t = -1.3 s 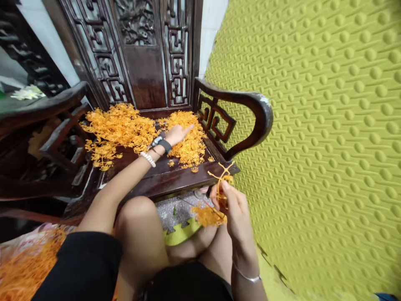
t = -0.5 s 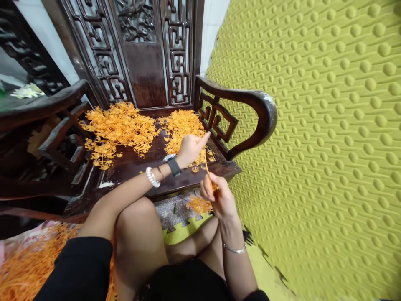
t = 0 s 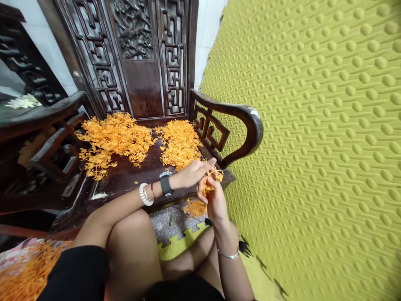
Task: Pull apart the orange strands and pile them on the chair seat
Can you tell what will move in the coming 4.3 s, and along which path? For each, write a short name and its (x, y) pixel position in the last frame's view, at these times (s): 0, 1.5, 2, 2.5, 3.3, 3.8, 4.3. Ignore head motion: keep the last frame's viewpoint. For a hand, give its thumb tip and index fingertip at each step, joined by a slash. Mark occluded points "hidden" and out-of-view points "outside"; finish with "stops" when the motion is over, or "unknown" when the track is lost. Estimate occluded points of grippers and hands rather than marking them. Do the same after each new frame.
orange branched plastic strand: (207, 189) (198, 198) (198, 195) (189, 211) (208, 199) (198, 212) (201, 203)
left hand: (216, 160)/(215, 182) (191, 145)/(182, 143) (217, 172)/(213, 176) (198, 142)/(184, 160) (224, 179)/(214, 174) (192, 136)/(184, 153) (201, 148)/(203, 154)
right hand: (209, 175)/(202, 188) (212, 186)/(199, 180) (213, 181)/(217, 179) (194, 179)/(191, 189) (208, 180)/(225, 168) (206, 191)/(211, 185) (209, 176)/(208, 180)

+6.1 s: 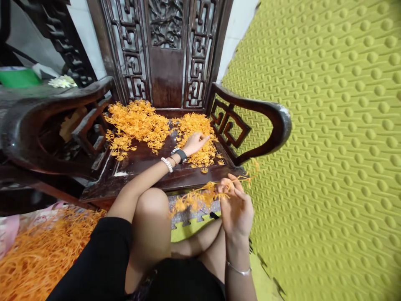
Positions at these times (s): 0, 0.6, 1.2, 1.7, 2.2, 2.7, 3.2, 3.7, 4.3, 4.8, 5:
orange branched plastic strand: (210, 192) (234, 185) (223, 196) (218, 206) (220, 201) (235, 201) (242, 200) (235, 221) (228, 199) (231, 204) (232, 206)
left hand: (213, 136)/(205, 144) (246, 183)/(250, 184) (235, 158)/(224, 168) (210, 127)/(214, 138) (211, 147)/(215, 138) (245, 191)/(242, 199) (252, 199)/(238, 192) (241, 185)/(222, 187) (223, 132)/(208, 145) (219, 150)/(212, 149) (228, 147)/(231, 156)
right hand: (236, 186)/(233, 177) (256, 185)/(257, 185) (237, 188)/(231, 187) (230, 199)/(223, 199) (244, 193)/(234, 193) (262, 193)/(252, 195) (259, 198)/(252, 200) (238, 204)/(241, 223) (232, 199)/(230, 218) unknown

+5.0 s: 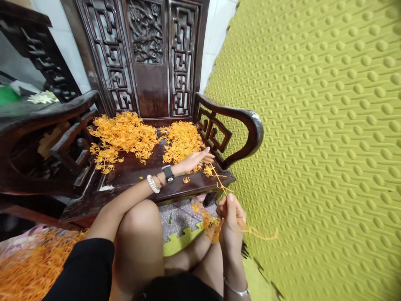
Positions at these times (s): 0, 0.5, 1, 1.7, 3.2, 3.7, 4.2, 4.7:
orange branched plastic strand: (216, 209) (214, 209) (206, 208) (219, 209) (220, 206) (218, 208) (216, 208) (213, 203)
left hand: (210, 152)/(214, 160) (213, 151)/(215, 171) (211, 152)/(195, 165) (209, 158)/(207, 156) (232, 196)/(218, 206) (233, 200)/(227, 212) (221, 189)/(213, 195) (222, 184)/(206, 190)
right hand: (229, 196)/(221, 209) (215, 194)/(211, 207) (205, 195)/(202, 209) (231, 198)/(222, 194) (225, 210)/(229, 220) (232, 210)/(238, 203) (217, 201)/(219, 194) (213, 202)/(221, 190)

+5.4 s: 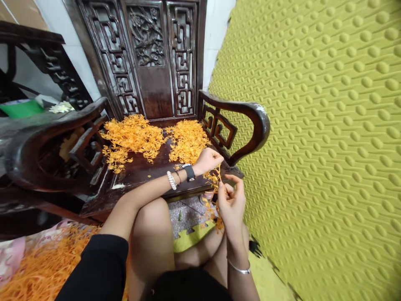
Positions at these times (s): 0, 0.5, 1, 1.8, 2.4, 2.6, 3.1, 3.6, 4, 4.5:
orange branched plastic strand: (215, 192) (213, 196) (216, 209) (216, 207) (219, 199) (217, 201) (206, 202) (200, 200) (205, 200) (219, 202)
left hand: (222, 157)/(213, 164) (196, 141)/(196, 146) (208, 154)/(207, 153) (209, 150)/(207, 151) (240, 175)/(227, 183) (234, 162)/(216, 168) (220, 145)/(209, 157) (198, 134)/(199, 142) (212, 146)/(215, 144) (217, 171)/(208, 176)
right hand: (219, 183)/(223, 179) (233, 179)/(238, 167) (229, 189)/(236, 171) (231, 191)/(232, 178) (235, 185)/(240, 176) (229, 184)/(231, 181) (216, 181)/(218, 183) (221, 189)/(223, 181) (224, 183)/(232, 171) (227, 187)/(232, 177)

